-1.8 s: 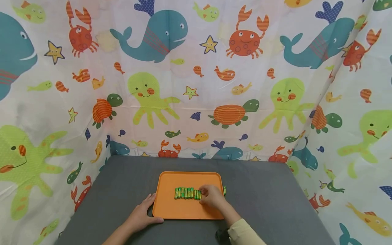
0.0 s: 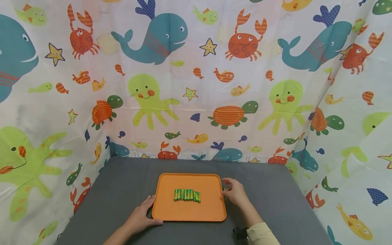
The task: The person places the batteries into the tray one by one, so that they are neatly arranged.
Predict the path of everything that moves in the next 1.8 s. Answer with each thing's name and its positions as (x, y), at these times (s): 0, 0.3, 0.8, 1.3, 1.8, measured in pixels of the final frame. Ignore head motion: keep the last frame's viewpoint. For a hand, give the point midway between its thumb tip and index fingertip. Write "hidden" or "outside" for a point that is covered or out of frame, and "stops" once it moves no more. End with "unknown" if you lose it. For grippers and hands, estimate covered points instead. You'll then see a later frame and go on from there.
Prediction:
green and yellow battery: (224, 192) (224, 192) (224, 192) (227, 190) (220, 183)

